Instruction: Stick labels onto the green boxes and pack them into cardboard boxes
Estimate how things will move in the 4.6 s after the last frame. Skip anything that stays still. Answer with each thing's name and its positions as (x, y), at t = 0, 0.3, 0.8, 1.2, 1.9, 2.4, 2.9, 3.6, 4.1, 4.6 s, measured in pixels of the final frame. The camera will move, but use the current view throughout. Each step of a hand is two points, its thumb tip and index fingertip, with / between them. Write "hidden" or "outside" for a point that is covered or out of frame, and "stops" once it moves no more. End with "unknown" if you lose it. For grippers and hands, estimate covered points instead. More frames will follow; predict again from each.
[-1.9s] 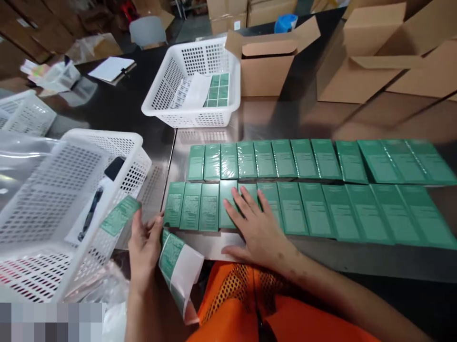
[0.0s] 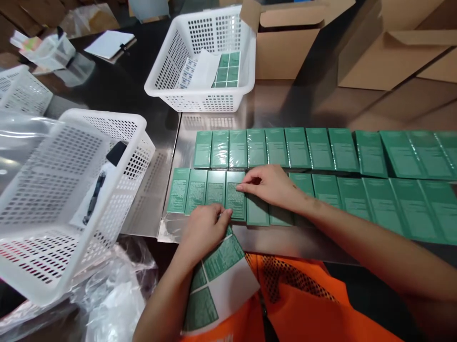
label backing sheet: (218, 283) (219, 281) (219, 281) (217, 267) (213, 224) (219, 265) (233, 281) (234, 278) (244, 230) (232, 229)
green label: hidden hidden hidden hidden hidden (268, 194) (259, 202) (258, 202) (260, 196) (260, 196)
left hand: (229, 209)/(224, 226) (229, 209)/(225, 226) (229, 210)/(224, 222) (212, 203)/(207, 217) (199, 198)/(192, 201) (222, 202)/(225, 211) (251, 215)/(243, 229) (248, 218)/(243, 233) (216, 192)/(220, 191) (227, 200)/(213, 183)
right hand: (236, 185)/(241, 189) (236, 186)/(241, 190) (237, 189)/(241, 183) (244, 185)/(243, 170) (243, 242)/(236, 250) (277, 180)/(279, 178) (259, 186)/(263, 190) (258, 189)/(266, 174) (244, 221)/(243, 214) (239, 255)/(236, 265)

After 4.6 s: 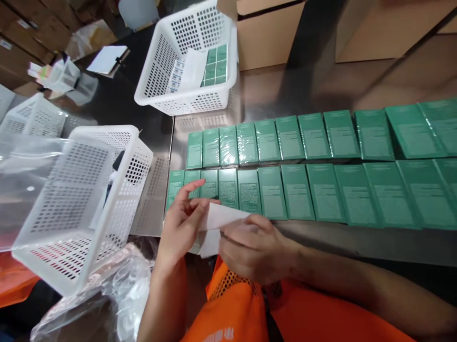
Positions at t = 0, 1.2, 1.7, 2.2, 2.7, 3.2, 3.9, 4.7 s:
label backing sheet: (220, 226) (257, 285) (262, 280) (249, 284) (215, 221) (224, 214) (243, 233) hidden
left hand: (212, 199)/(202, 182) (267, 214)/(260, 230) (266, 212)/(259, 226) (251, 211)/(243, 227) (163, 169)/(168, 175) (196, 218)/(180, 184) (208, 217)/(203, 218) unknown
right hand: (228, 250)/(226, 260) (275, 184)/(281, 185) (273, 182)/(280, 187) (260, 182)/(273, 163) (234, 260)/(239, 203) (255, 201)/(254, 182) (281, 209)/(273, 202) (374, 196)/(367, 194)

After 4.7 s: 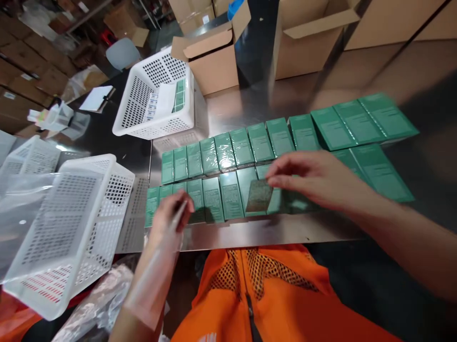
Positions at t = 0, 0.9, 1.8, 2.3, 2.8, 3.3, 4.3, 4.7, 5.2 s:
label backing sheet: hidden (230, 279) (213, 264) (196, 229) (236, 280) (266, 286) (251, 249) (238, 234) (223, 230)
green label: (259, 196) (252, 197) (249, 192) stops
right hand: (265, 184)/(268, 183) (250, 182)/(250, 182) (240, 187)/(245, 173) (216, 241)/(206, 252) (284, 170)/(286, 170) (272, 175)/(274, 177) (257, 198)/(261, 179) (246, 202)/(242, 197) (231, 206)/(222, 199)

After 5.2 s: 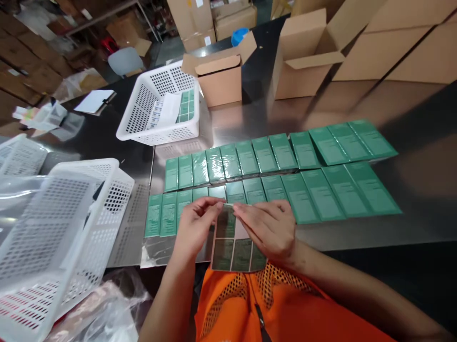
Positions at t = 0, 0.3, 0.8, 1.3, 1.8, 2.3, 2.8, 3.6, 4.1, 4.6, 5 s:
label backing sheet: (236, 239) (201, 245) (139, 254) (150, 245) (165, 232) (167, 231) (165, 218) (170, 217) (160, 250) (165, 232) (150, 239)
green label: hidden hidden (121, 265) (164, 174) (171, 174) (172, 175) (171, 171) stops
green label: hidden hidden hidden hidden hidden hidden hidden hidden hidden (191, 270) (190, 173)
left hand: (224, 203)/(225, 204) (189, 209)/(198, 208) (116, 213)/(119, 214) (159, 184)/(163, 194) (167, 183)/(165, 193) (168, 184)/(164, 193) (128, 179)/(132, 184) (149, 228)/(119, 195) (127, 239)/(128, 254) (141, 201)/(140, 204) (169, 182)/(174, 188)
right hand: (242, 215)/(235, 208) (209, 220)/(202, 218) (142, 246)/(139, 261) (163, 165)/(167, 163) (173, 165)/(173, 157) (176, 168)/(176, 153) (166, 193)/(167, 178) (197, 215)/(190, 203) (199, 219)/(195, 214) (197, 223)/(201, 212) (180, 156)/(186, 158)

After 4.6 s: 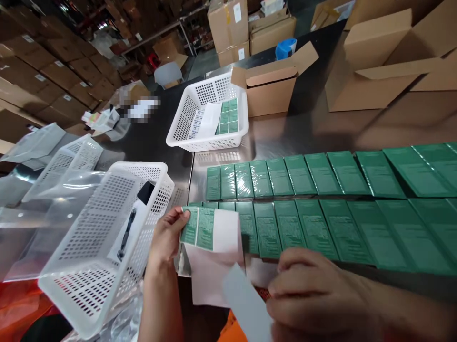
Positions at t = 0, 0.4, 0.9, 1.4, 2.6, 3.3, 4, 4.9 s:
label backing sheet: (213, 249) (196, 253) (207, 243) (209, 243) (212, 255) (227, 247) (225, 245) (243, 251)
green label: (246, 302) (230, 183) (227, 183) (228, 183) (227, 178) stops
green label: hidden hidden hidden hidden (245, 190) (244, 183) (243, 182) (244, 177)
left hand: (192, 212)/(187, 214) (216, 194)/(217, 199) (222, 191)/(219, 202) (223, 193)/(218, 201) (223, 187)/(225, 195) (240, 191)/(237, 201) (240, 191)/(237, 201) (221, 177)/(225, 184)
right hand: (269, 255)/(264, 238) (232, 169)/(235, 171) (227, 173)/(229, 174) (227, 174)/(229, 170) (247, 178)/(249, 177) (244, 171)/(244, 172) (243, 171)/(245, 173) (242, 198)/(238, 199)

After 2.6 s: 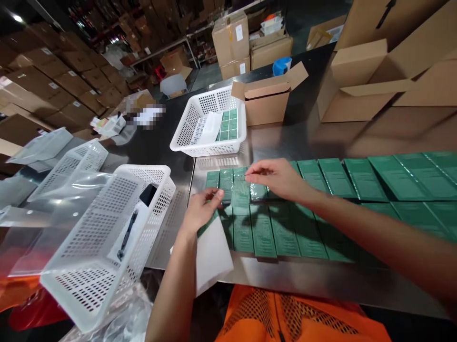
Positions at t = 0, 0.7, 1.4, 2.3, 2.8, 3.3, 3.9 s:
label backing sheet: (209, 252) (224, 247) (222, 245) (238, 248) (229, 252) (239, 253) (241, 241)
green label: (241, 190) (241, 186) (241, 185) (241, 180) stops
green label: hidden hidden hidden (228, 207) (239, 266) (258, 181) (257, 185)
left hand: (222, 189)/(223, 196) (238, 193)/(234, 203) (238, 194)/(235, 203) (219, 178)/(223, 186) (215, 192)/(211, 184) (254, 191)/(249, 201) (252, 194)/(252, 201)
right hand: (243, 179)/(245, 179) (241, 175)/(242, 176) (241, 176)/(243, 177) (238, 198)/(235, 199) (259, 273)/(258, 285) (260, 168)/(259, 168) (258, 172)/(258, 174)

